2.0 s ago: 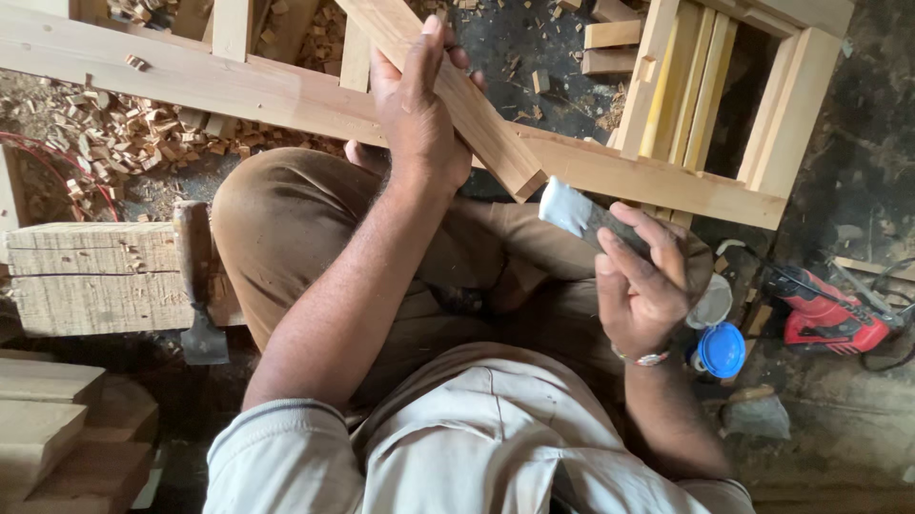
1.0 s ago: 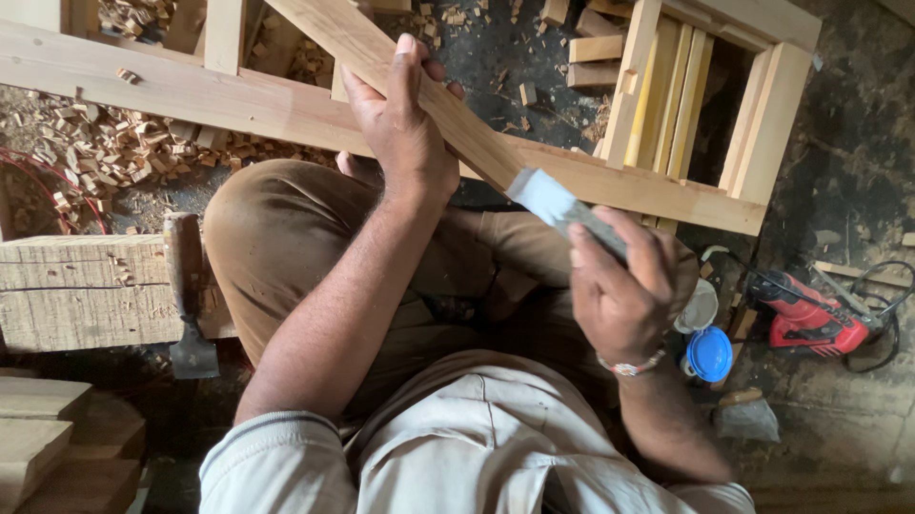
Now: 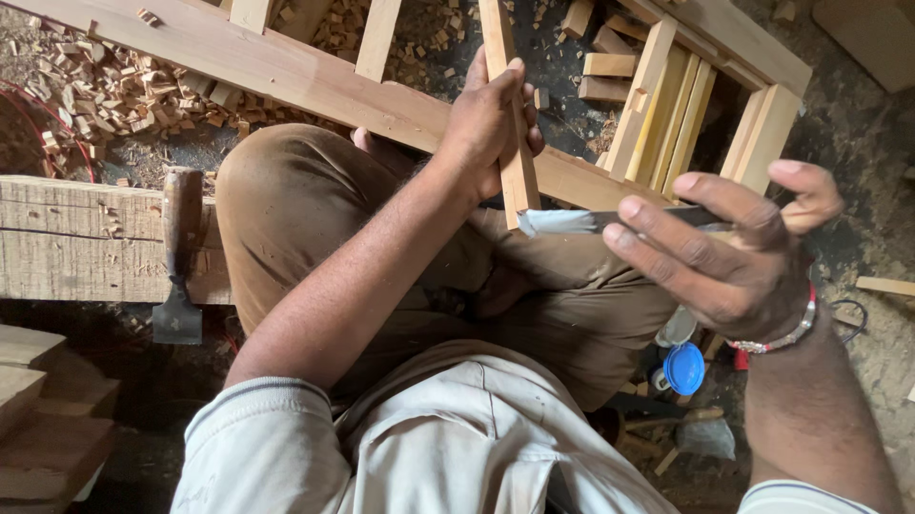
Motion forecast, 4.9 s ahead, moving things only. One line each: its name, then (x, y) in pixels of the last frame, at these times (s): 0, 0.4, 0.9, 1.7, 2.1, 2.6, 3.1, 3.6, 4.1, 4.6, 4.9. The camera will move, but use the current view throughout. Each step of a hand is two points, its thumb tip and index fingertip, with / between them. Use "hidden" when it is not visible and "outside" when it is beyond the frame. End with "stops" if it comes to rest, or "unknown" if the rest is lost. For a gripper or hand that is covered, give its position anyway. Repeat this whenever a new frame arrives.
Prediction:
flat metal glue spreader: (600, 223) (597, 224) (601, 225) (718, 133) (697, 111) (741, 138) (880, 183) (820, 184) (890, 163) (810, 92) (788, 75)
plain wooden slat: (508, 100) (506, 100) (502, 105) (569, 37) (592, 57) (610, 79) (608, 120) (568, 133) (559, 135) (572, 119) (570, 117)
left hand: (521, 67)/(511, 42) (520, 70)/(512, 50) (508, 68)/(503, 45) (551, 99)/(562, 37) (558, 126)/(585, 56) (580, 118)/(603, 61) (632, 158)/(611, 89) (617, 178)/(597, 97) (604, 178)/(580, 103) (613, 150)/(581, 108) (611, 152)/(577, 111)
right hand: (634, 242)/(610, 237) (625, 238)/(605, 240) (632, 244)/(614, 243) (721, 213)/(732, 177) (684, 188)/(719, 148) (759, 205)/(773, 165) (895, 231)/(901, 201) (840, 217)/(815, 204) outside/(894, 183) (730, 144)/(822, 100) (688, 125)/(844, 83)

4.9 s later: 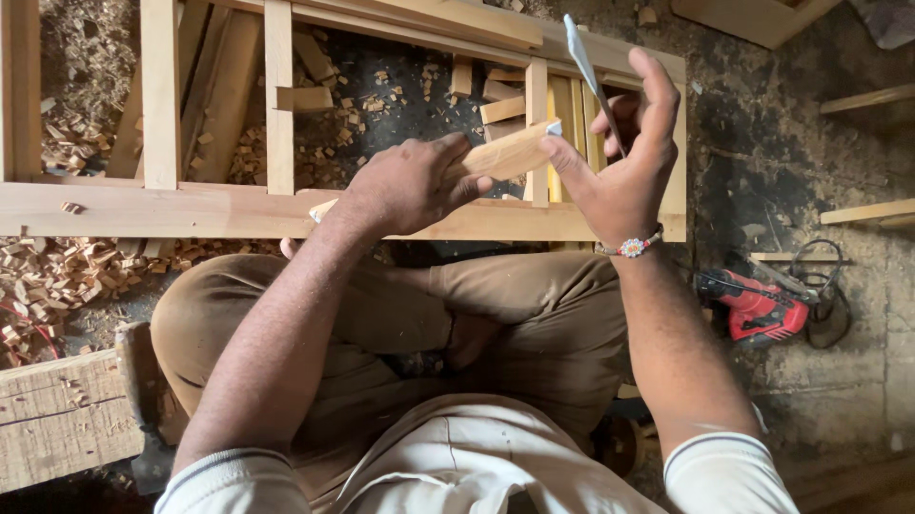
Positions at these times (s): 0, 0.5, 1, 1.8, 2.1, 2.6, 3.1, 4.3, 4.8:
flat metal glue spreader: (593, 83) (625, 78) (635, 97) (675, 193) (682, 200) (696, 210) (690, 215) stops
plain wooden slat: (450, 167) (464, 179) (412, 131) (459, 106) (541, 100) (601, 142) (596, 161) (592, 175) (590, 176)
left hand: (490, 185)/(460, 159) (491, 198)/(470, 170) (392, 84)/(425, 99) (422, 113)/(397, 116) (484, 118)/(463, 103) (565, 155)/(553, 153) (562, 164)/(554, 165) (575, 203)/(564, 189) (575, 216)/(574, 195)
right hand: (541, 144)/(636, 75) (576, 156)/(642, 55) (594, 145)/(646, 91) (686, 205)/(649, 195) (690, 211)/(657, 196) (701, 234)/(696, 208) (694, 238)/(697, 217) (693, 241)/(694, 220) (694, 240)/(690, 215)

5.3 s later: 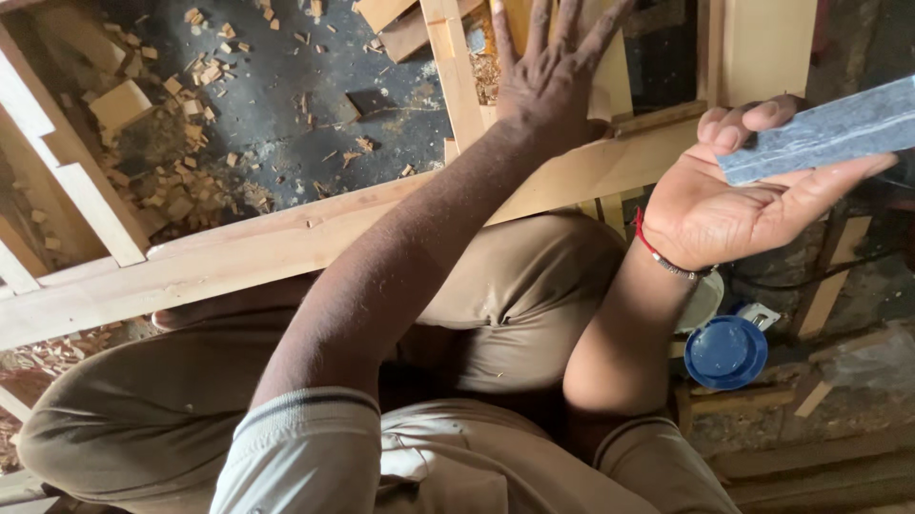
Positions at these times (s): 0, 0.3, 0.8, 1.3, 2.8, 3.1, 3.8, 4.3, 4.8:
flat metal glue spreader: (836, 128) (816, 101) (669, 92) (382, 362) outside outside outside (201, 462) outside
plain wooden slat: (598, 64) (535, 49) stops
notched wooden slat: (448, 40) (448, 40) (439, 72) (50, 302) outside outside outside outside (53, 271)
left hand: (604, 135)/(614, 1) (508, 47)/outside (435, 77)/(448, 37) outside outside outside outside outside outside/(17, 242)
right hand: (847, 186)/(878, 124) (809, 170)/(786, 105) (656, 177)/(665, 122) (399, 417)/(397, 352) outside outside outside (210, 497)/(214, 465) outside

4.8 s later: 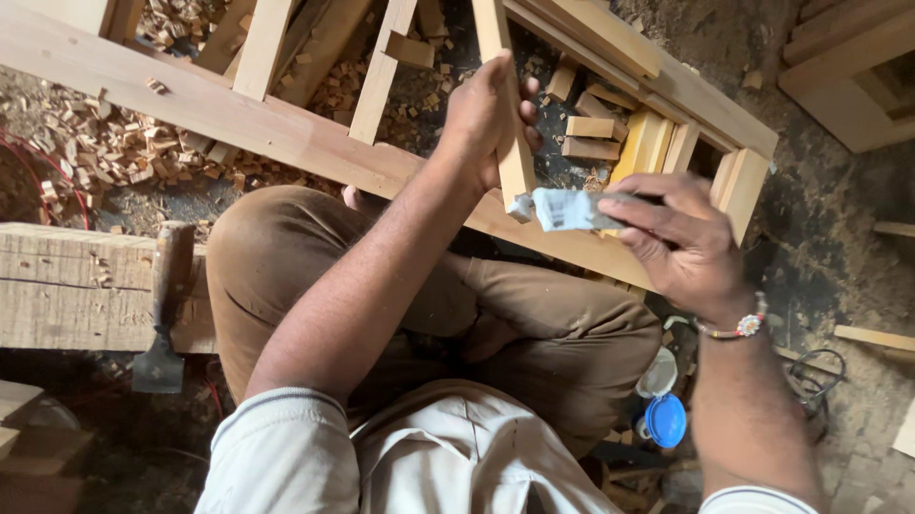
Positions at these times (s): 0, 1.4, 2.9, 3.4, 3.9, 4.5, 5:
flat metal glue spreader: (589, 210) (622, 190) outside outside (803, 241) (781, 246) (798, 250)
notched wooden slat: (503, 97) (474, 72) (634, 180) (627, 192) (595, 218) (587, 223) (576, 218)
left hand: (499, 57)/(517, 76) (477, 20)/(465, 7) (616, 213)/(626, 203) (613, 221)/(616, 217) (594, 227)/(583, 232) (594, 231)/(584, 232) (586, 229)/(577, 220)
right hand: (619, 233)/(609, 209) (568, 227)/(638, 178) (858, 167)/outside (795, 164)/outside (830, 282)/(814, 242) (786, 274)/(807, 251) (833, 270)/(804, 254)

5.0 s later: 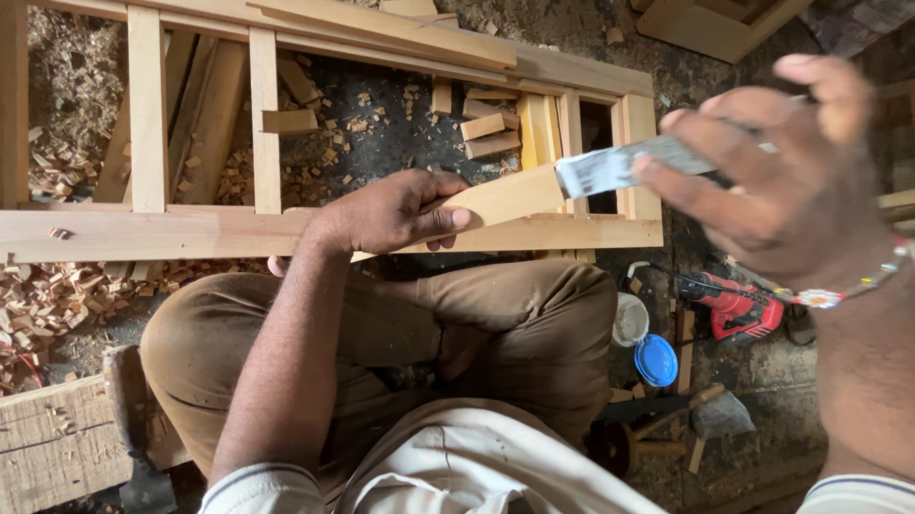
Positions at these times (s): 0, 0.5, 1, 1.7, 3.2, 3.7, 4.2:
flat metal glue spreader: (636, 164) (676, 125) (575, 141) (622, 134) (467, 227) (457, 224) (479, 217)
notched wooden slat: (465, 211) (470, 164) (482, 143) (480, 143) (342, 129) (342, 133) (334, 132)
left hand: (470, 218)/(473, 212) (467, 195)/(472, 171) (486, 184)/(484, 110) (477, 188)/(480, 117) (272, 92)/(325, 86) (274, 89)/(307, 80) (271, 91)/(310, 83)
right hand: (671, 170)/(642, 166) (682, 161)/(684, 139) (588, 199)/(601, 163) (636, 172)/(633, 147) (487, 258)/(484, 231) (477, 253)/(467, 228) (494, 241)/(487, 220)

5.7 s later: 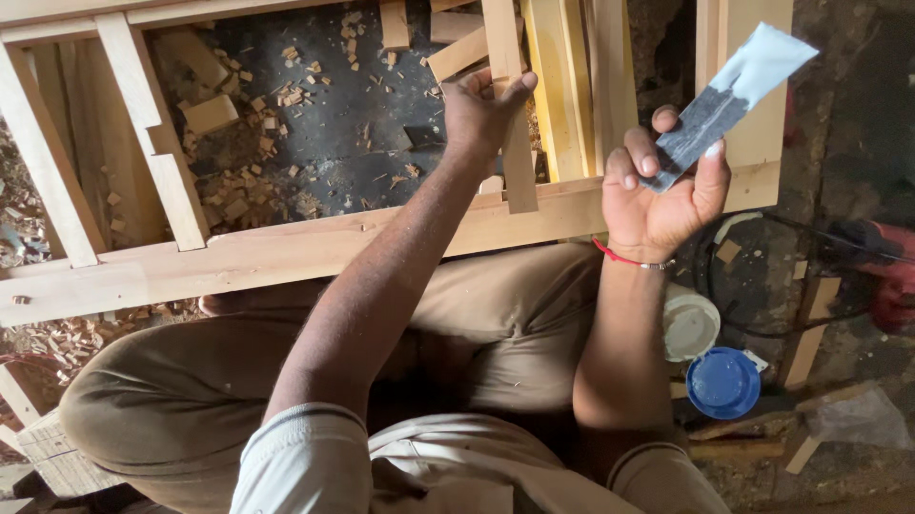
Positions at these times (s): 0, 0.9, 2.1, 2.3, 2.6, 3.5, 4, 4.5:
flat metal glue spreader: (722, 107) (735, 116) (711, 117) (686, 135) (605, 106) (408, 253) (219, 401) (227, 420)
notched wooden slat: (509, 93) (515, 103) (471, 112) (469, 143) stops
notched wooden slat: (154, 138) (154, 138) (154, 138) (154, 138) (153, 130) (12, 338) outside outside
left hand: (533, 78)/(519, 77) (526, 78)/(506, 72) (519, 176)/(470, 130) (329, 108)/(295, 99) (214, 134)/(164, 139) (8, 227)/(76, 209) outside outside
right hand: (722, 149)/(695, 118) (736, 162)/(701, 136) (719, 159)/(684, 132) (714, 161)/(674, 144) (627, 141)/(589, 130) (419, 302)/(440, 266) (244, 437)/(237, 409) (265, 449)/(240, 438)

